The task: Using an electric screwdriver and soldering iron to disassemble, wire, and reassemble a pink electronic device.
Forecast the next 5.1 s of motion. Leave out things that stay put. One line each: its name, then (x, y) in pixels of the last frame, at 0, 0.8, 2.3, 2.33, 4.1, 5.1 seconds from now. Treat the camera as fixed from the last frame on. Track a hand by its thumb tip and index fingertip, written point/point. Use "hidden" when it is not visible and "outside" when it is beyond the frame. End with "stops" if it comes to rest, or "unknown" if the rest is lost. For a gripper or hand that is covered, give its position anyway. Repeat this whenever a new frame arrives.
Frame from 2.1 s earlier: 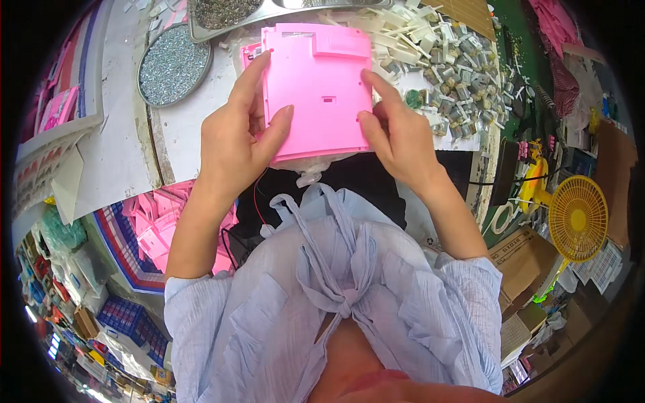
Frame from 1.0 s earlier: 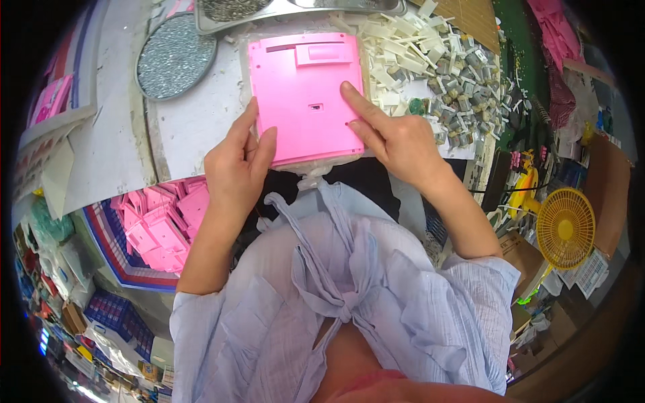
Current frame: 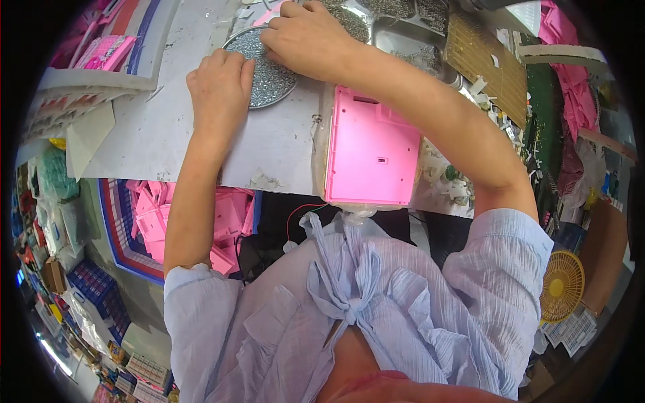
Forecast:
left hand: (250, 60)/(242, 63) (335, 105)/(322, 106) (387, 184)/(395, 177) (389, 184)/(397, 177) (258, 92)/(247, 99) (396, 153)/(401, 146)
right hand: (272, 47)/(277, 43) (410, 105)/(413, 101) (428, 128)/(425, 119) (432, 138)/(429, 128) outside (538, 172)/(543, 135)

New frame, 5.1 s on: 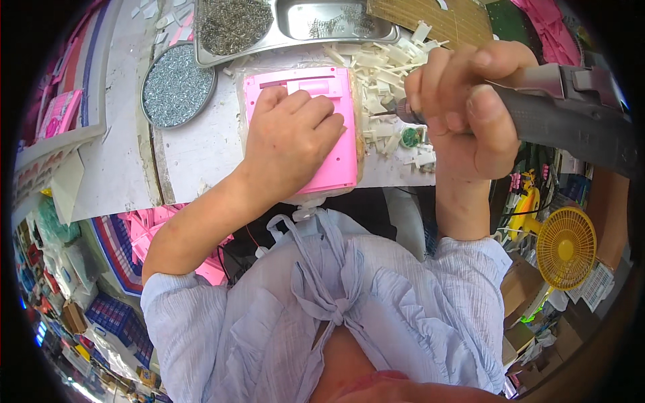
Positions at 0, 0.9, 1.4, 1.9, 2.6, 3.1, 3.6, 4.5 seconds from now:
gray electric screwdriver: (524, 116) (491, 178) (457, 112) (496, 210) (475, 213) (447, 156) (441, 34) (282, 75)
left hand: (332, 131)/(333, 122) (314, 156)/(317, 152) (194, 86)/(183, 75) (160, 75)/(157, 70) (304, 161)/(303, 155) (306, 166)/(305, 157) (306, 170)/(303, 166) (281, 148)/(279, 142)
right hand: (491, 108)/(483, 49) (460, 186)/(462, 78) (397, 108)/(399, 53) (420, 203)/(436, 161) (377, 226)/(405, 202) (339, 141)/(367, 127) (327, 45)/(358, 40) (286, 182)/(267, 91)

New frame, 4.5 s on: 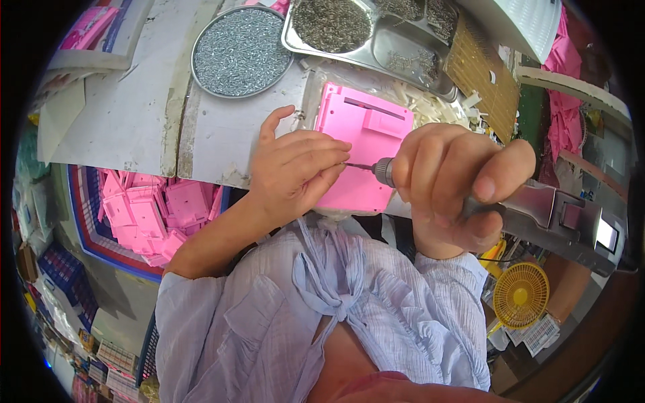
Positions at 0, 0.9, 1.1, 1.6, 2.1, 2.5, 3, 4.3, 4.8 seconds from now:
gray electric screwdriver: (509, 207) (449, 58) (458, 98) (484, 163) (411, 233) (362, 263) (409, 290) (524, 216) (508, 246)
left hand: (336, 163)/(344, 159) (246, 59)/(235, 64) (274, 98)/(267, 94) (315, 146)/(315, 135) (243, 63)/(241, 62) (259, 68)/(255, 62) (307, 187)/(302, 182) (341, 181)/(373, 160) (350, 175)/(380, 154)
right hand: (494, 259)/(483, 194) (355, 54)/(375, 53) (343, 89)/(369, 82) (433, 174)/(411, 102) (327, 213)/(355, 170) (297, 201)/(317, 193) (349, 287)/(365, 220) (474, 170)/(481, 157) (449, 211)/(459, 196)

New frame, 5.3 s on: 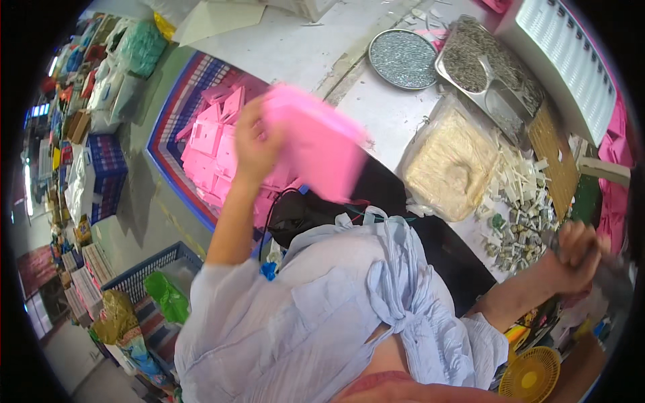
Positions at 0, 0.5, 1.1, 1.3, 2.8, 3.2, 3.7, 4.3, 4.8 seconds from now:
white slotted plastic tray: (566, 65) (566, 65) (566, 65) (566, 65) (416, 43) (374, 81) (374, 68) (390, 66) (389, 66)
small round black speaker: hidden hidden hidden hidden (518, 8) (473, 32) (519, 26) (529, 27) (529, 27)
small round black speaker: hidden hidden hidden hidden hidden hidden (446, 42) (456, 39) (519, 15)
left hand: (282, 127)/(274, 111) (238, 116)/(210, 110) (429, 198)/(448, 176) (432, 203)/(451, 174) (248, 117)/(228, 76) (237, 152)/(224, 111) (256, 126)/(242, 91) (266, 118)/(252, 82) (273, 118)/(257, 82)
right hand: (596, 243)/(599, 237) (540, 226)/(578, 214) (444, 269)/(452, 259) (505, 235)/(508, 226) (534, 54)/(539, 44) (481, 44)/(478, 36) (521, 24)/(522, 21) (467, 39)/(469, 31) (516, 14)/(519, 13)

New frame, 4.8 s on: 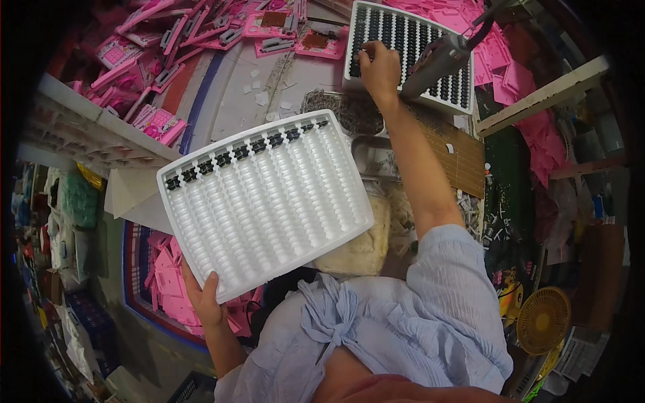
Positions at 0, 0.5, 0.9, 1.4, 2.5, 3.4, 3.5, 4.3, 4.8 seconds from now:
white slotted plastic tray: (266, 205) (265, 202) (269, 197) (269, 204) (277, 204) (284, 215) (284, 215) (296, 208) (288, 205)
small round black speaker: (322, 123) (326, 122) (376, 63) (383, 78) stops
small round black speaker: (307, 127) (307, 127) (307, 127) (318, 125) (378, 65) stops
small round black speaker: hidden hidden hidden hidden (311, 132) (317, 138) (319, 137) (368, 49) (370, 51)
left hand: (213, 274)/(190, 248) (211, 274)/(189, 247) (213, 272)/(189, 245) (214, 274)/(191, 247) (220, 272)/(196, 244) (222, 278)/(200, 249) (222, 278)/(200, 249) (225, 274)/(204, 244) (224, 272)/(202, 242)
right hand: (358, 57)/(361, 53) (329, 123)/(324, 117) (373, 63)/(372, 61) (330, 119)/(327, 112) (314, 136)/(309, 128) (319, 139)/(319, 136) (318, 141)/(318, 136) (371, 46)/(376, 46) (348, 64)/(350, 58)

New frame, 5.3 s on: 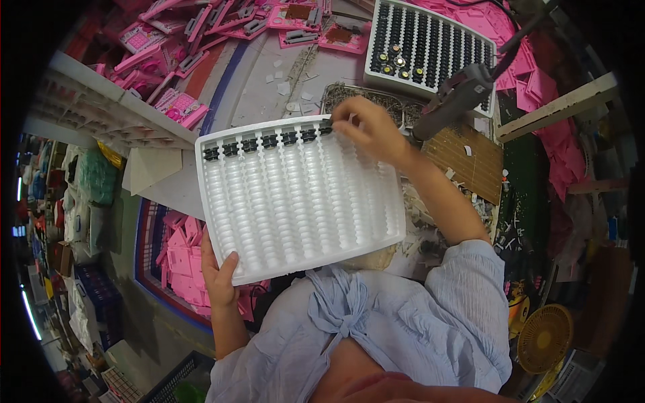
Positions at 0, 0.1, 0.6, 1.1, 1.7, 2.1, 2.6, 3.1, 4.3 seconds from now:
white slotted plastic tray: (301, 197) (302, 198) (303, 197) (304, 194) (307, 197) (313, 196) (317, 202) (317, 193) (320, 207)
small round black speaker: (328, 124) (345, 116) (346, 113) (387, 40) (382, 46) stops
small round black speaker: hidden hidden (309, 136) (309, 136) (316, 132) (325, 134) (331, 134) (514, 86) (451, 92)
right hand: (339, 125)/(339, 119) (345, 115)/(342, 113) (338, 107)/(336, 104) (390, 39)/(396, 36) (326, 131)/(322, 122) (327, 140)/(326, 128) (332, 138)/(334, 132) (512, 96)/(506, 93) (329, 153)/(331, 146)

